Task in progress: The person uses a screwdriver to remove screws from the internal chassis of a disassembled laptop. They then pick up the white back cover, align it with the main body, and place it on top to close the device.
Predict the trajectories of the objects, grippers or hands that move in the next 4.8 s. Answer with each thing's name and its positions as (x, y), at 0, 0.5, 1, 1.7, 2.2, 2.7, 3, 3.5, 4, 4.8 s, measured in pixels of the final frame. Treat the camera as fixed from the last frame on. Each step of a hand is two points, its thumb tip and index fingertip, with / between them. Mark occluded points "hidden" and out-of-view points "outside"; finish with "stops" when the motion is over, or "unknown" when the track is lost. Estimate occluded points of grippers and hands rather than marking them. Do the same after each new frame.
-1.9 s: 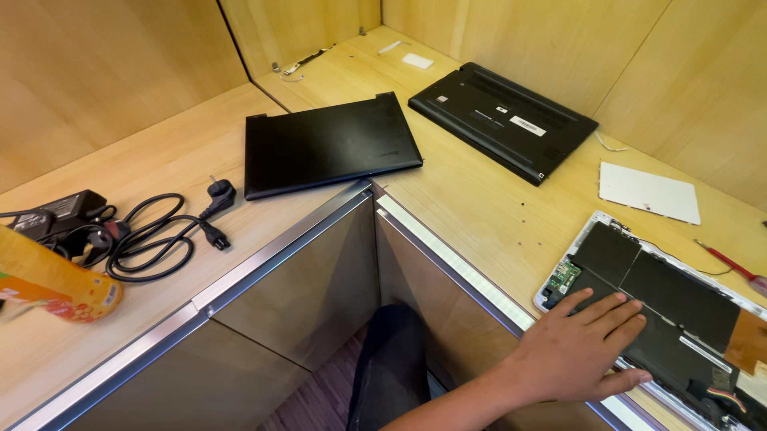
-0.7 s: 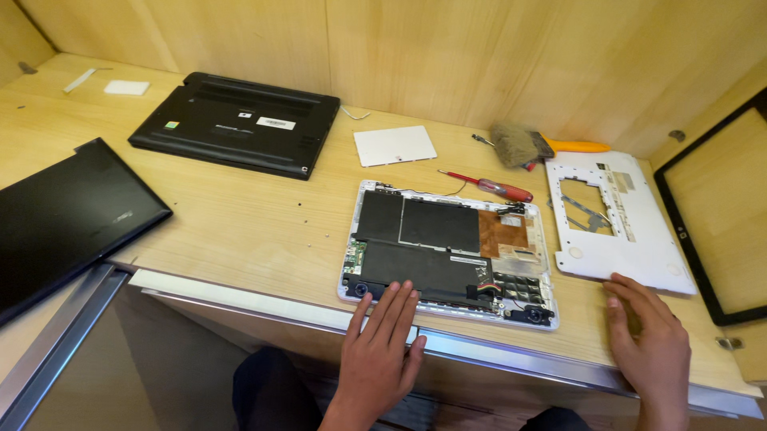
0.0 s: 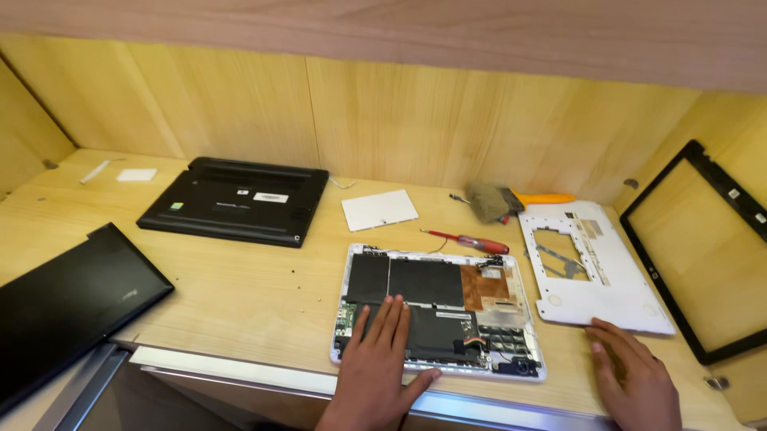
black laptop with stickers on its underside: (236, 201) (236, 201) (236, 201) (236, 201) (236, 199) (233, 193) (216, 162) (229, 195) (228, 198) (243, 197)
left hand: (442, 369)/(408, 305) (440, 368)/(409, 305) (435, 369)/(407, 305) (421, 344)/(404, 303) (306, 249)/(271, 232) (303, 231)/(287, 213) (295, 171)/(269, 168) (297, 237)/(274, 222) (300, 240)/(274, 230) (381, 227)/(362, 203)

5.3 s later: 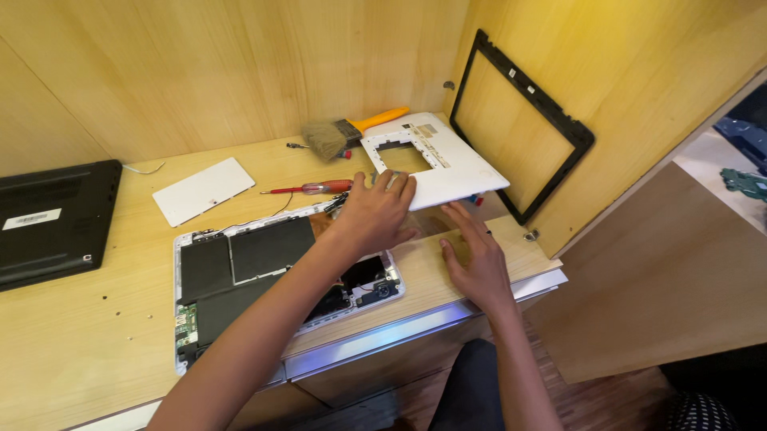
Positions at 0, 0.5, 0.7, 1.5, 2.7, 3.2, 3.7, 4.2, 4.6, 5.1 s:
white laptop back cover with cutout: (431, 159) (473, 122) (475, 109) (364, 195) (287, 268) (288, 258) (291, 265) (291, 271) stops
left hand: (414, 232)/(413, 180) (415, 145)/(427, 131) (403, 151)/(421, 132) (204, 260)/(153, 215) (190, 305)/(168, 303) (186, 297)/(166, 290) (194, 295)/(170, 290) (198, 303)/(172, 299) (194, 303)/(172, 296) (191, 311)/(173, 297)
right hand: (445, 241)/(441, 207) (451, 241)/(462, 204) (455, 239)/(465, 204) (474, 203)/(464, 183) (362, 225)/(364, 209) (367, 216)/(366, 200) (370, 226)/(368, 218) (373, 232)/(368, 221) (370, 237)/(368, 223) (371, 241)/(373, 224)

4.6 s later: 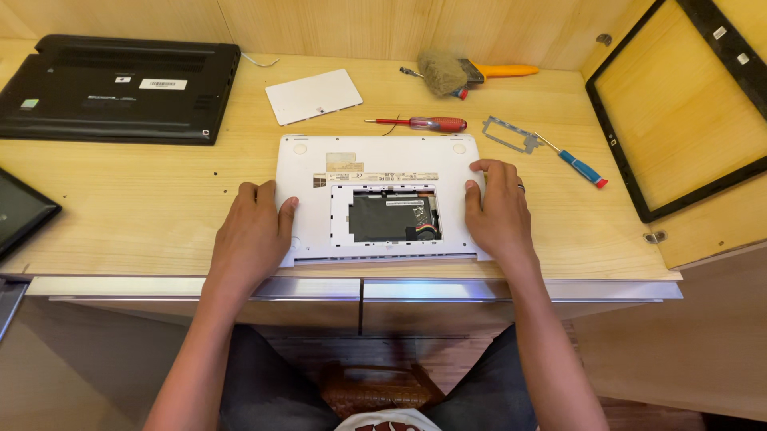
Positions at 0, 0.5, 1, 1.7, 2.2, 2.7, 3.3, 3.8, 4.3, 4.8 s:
white laptop back cover with cutout: (380, 198) (379, 200) (378, 196) (375, 184) (377, 148) (417, 180) (415, 214) (388, 186) (390, 194) (385, 189)
left hand: (292, 202)/(270, 190) (287, 209)/(270, 191) (297, 199)/(270, 190) (282, 191)/(263, 176) (269, 142)/(253, 123) (378, 11)/(383, 29) (282, 248)/(300, 249) (292, 204)/(280, 223) (297, 213)/(279, 227) (296, 217)/(272, 221)
right hand: (474, 186)/(475, 170) (475, 190)/(479, 172) (476, 184)/(481, 165) (481, 174)/(479, 155) (509, 142)/(521, 115) (496, 292)/(476, 258) (323, 319)/(307, 289) (498, 217)/(510, 195) (491, 231)/(505, 211) (481, 231)/(502, 210)

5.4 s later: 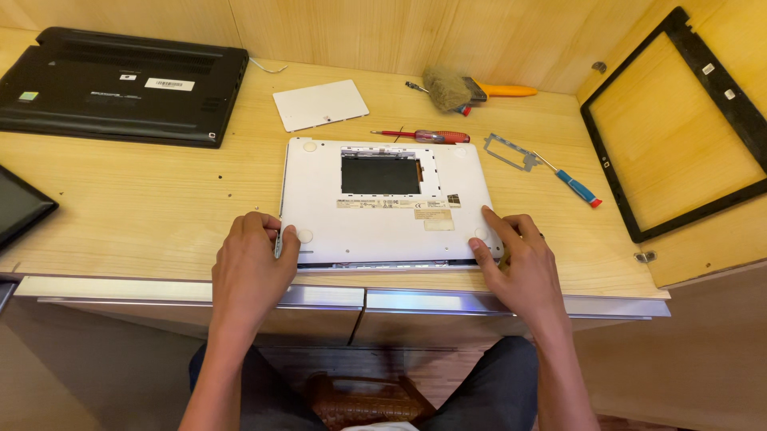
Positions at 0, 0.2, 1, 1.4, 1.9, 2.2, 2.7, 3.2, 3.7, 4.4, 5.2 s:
white laptop back cover with cutout: (388, 200) (388, 203) (388, 204) (389, 210) (392, 206) (389, 206) (388, 210) (385, 220) (389, 211) (411, 182) (413, 207)
white laptop chassis with exposed internals: (385, 187) (385, 187) (383, 194) (389, 196) (390, 196) (391, 189) (393, 187) (393, 190) (388, 193) (417, 169) (421, 200)
left hand: (286, 234)/(274, 232) (285, 239)/(276, 241) (314, 234)/(274, 238) (310, 239)/(279, 245) (313, 243)/(288, 187) (343, 204)/(315, 162) (342, 209)/(313, 166) (366, 177)/(334, 153) (332, 150)/(303, 147) (269, 69)/(298, 121) (322, 232)/(298, 204)
right hand: (475, 242)/(487, 214) (475, 245)/(486, 216) (482, 245)/(490, 219) (487, 242)/(495, 221) (487, 237)/(491, 214) (482, 235)/(492, 212) (480, 241)/(494, 215) (469, 172)/(483, 186) (464, 154)/(484, 163) (590, 115)/(544, 150) (508, 222)/(520, 176)

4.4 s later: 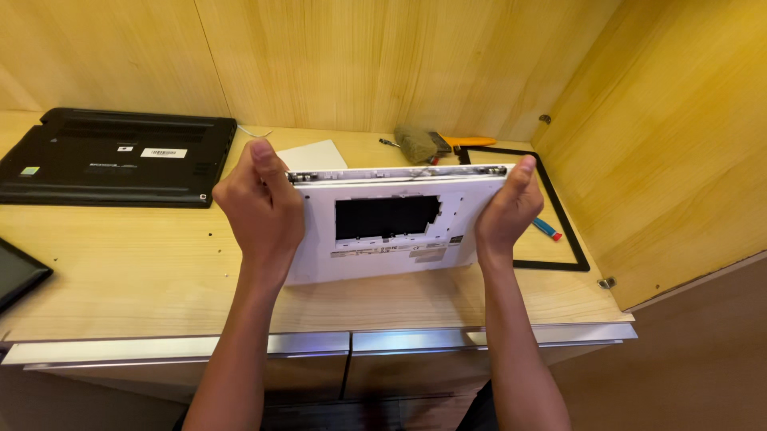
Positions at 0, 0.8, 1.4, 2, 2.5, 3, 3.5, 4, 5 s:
white laptop back cover with cutout: (386, 227) (395, 254) (385, 244) (386, 260) (380, 259) (375, 267) (375, 271) stops
white laptop chassis with exposed internals: (386, 217) (392, 238) (382, 229) (382, 242) (374, 244) (369, 248) (370, 253) (372, 253) hidden
small white access panel: (312, 157) (312, 157) (312, 157) (312, 157) (312, 157) (312, 157) (307, 160) (315, 153) (375, 234)
left hand: (259, 143)/(284, 182) (308, 277)/(285, 252) (306, 266)/(273, 249) (292, 279)/(258, 248) (279, 252)/(239, 223) (304, 202)/(278, 213) (305, 188)/(286, 176) (316, 180)/(281, 143) (354, 257)/(356, 216)
right hand: (531, 163)/(499, 193) (478, 258)/(484, 216) (459, 270)/(470, 254) (458, 270)/(459, 253) (466, 264)/(468, 244) (443, 238)/(467, 258) (442, 243)/(476, 264) (452, 243)/(474, 257) (405, 229)/(404, 204)

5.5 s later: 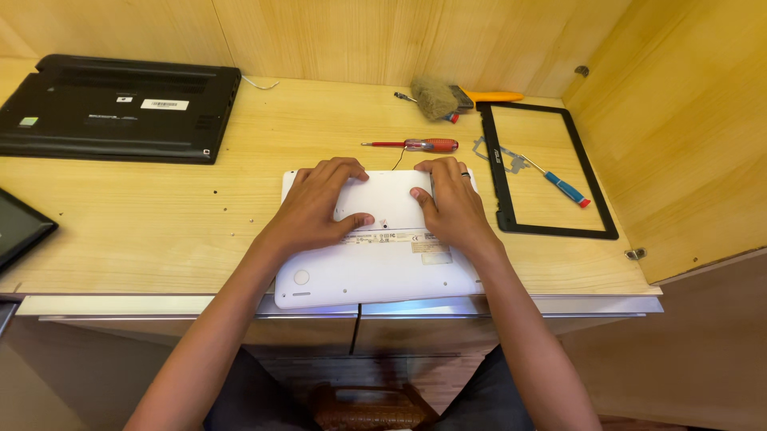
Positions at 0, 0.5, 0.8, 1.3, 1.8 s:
left hand: (365, 220)/(365, 182) (366, 224)/(366, 178) (376, 233)/(357, 175) (368, 250)/(368, 181) (352, 179)/(359, 181)
right hand: (416, 193)/(419, 171) (417, 193)/(422, 173) (401, 219)/(416, 174) (412, 214)/(411, 166) (426, 200)/(422, 205)

